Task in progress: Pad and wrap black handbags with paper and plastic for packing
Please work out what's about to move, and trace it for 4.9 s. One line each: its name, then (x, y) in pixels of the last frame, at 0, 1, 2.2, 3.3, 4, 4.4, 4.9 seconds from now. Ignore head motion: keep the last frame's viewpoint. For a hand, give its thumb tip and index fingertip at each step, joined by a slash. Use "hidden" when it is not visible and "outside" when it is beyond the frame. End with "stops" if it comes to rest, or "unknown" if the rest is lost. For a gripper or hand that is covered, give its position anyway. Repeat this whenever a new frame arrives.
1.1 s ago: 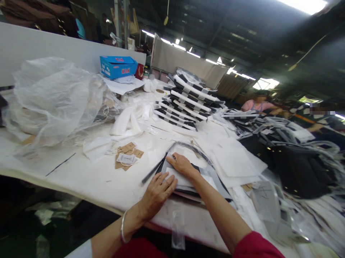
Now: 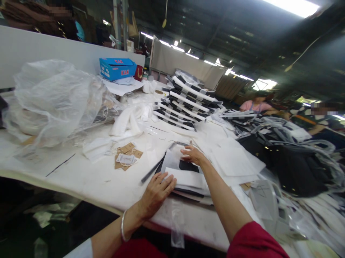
clear plastic strip: (177, 224) (177, 224) (176, 200) (178, 179) (180, 179) hidden hidden
left hand: (168, 187)/(176, 181) (168, 187)/(175, 179) (172, 193)/(180, 187) (174, 180)/(174, 187) (178, 195)/(184, 189) stops
right hand: (180, 149)/(184, 148) (181, 181)/(177, 182) (182, 213)/(173, 215) (178, 177)/(180, 181) (179, 174)/(181, 176) (294, 204)/(289, 204) (296, 217)/(295, 224)

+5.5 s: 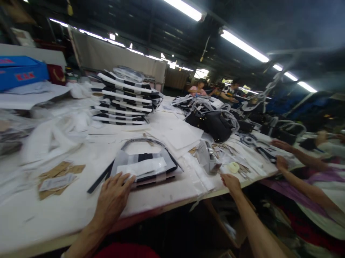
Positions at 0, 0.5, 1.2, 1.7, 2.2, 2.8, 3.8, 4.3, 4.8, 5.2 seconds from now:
black handbag wrapped in white padding: (144, 165) (144, 165) (144, 165) (144, 165) (144, 165) (145, 168) (154, 178) (152, 179) stops
brown hang tag with barcode label: (57, 183) (57, 183) (57, 183) (57, 183) (57, 183) (57, 183) (57, 183) (57, 183) (45, 187) (58, 182)
left hand: (128, 185)/(136, 177) (126, 188)/(136, 178) (127, 188)/(137, 177) (126, 188)/(137, 176) (125, 188)/(136, 176) (115, 175)/(111, 166) (73, 192)/(78, 191) (51, 190)/(51, 194) (34, 178)/(35, 184) (58, 194)/(60, 189)
right hand: (218, 169)/(221, 176) (141, 171)/(144, 173) (133, 177)/(135, 170) (133, 171)/(131, 162) (136, 154)/(139, 143) (154, 180)/(153, 185) (146, 195)/(146, 196) (143, 201)/(143, 203) unknown

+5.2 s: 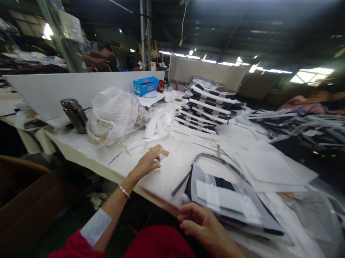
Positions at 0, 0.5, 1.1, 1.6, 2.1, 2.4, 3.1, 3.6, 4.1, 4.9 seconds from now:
brown hang tag with barcode label: (158, 156) (160, 157) (178, 178) (200, 178) (219, 177) (214, 174) (206, 170) (201, 168) (192, 161) (188, 156)
left hand: (157, 164)/(158, 161) (162, 154)/(160, 157) (190, 155)/(187, 153) (195, 170)/(198, 167) (194, 163)/(196, 164) (189, 162)/(194, 164) (190, 162)/(193, 163) (189, 160)/(188, 162) (190, 155)/(189, 158) (190, 160)/(191, 153)
right hand: (181, 223)/(178, 214) (186, 205)/(183, 199) (180, 166)/(180, 159) (195, 161)/(200, 170) (217, 156)/(218, 162) (209, 163)/(209, 167) (193, 162)/(195, 166) (198, 162)/(198, 162) (194, 159)/(195, 163) (192, 158)/(194, 158)

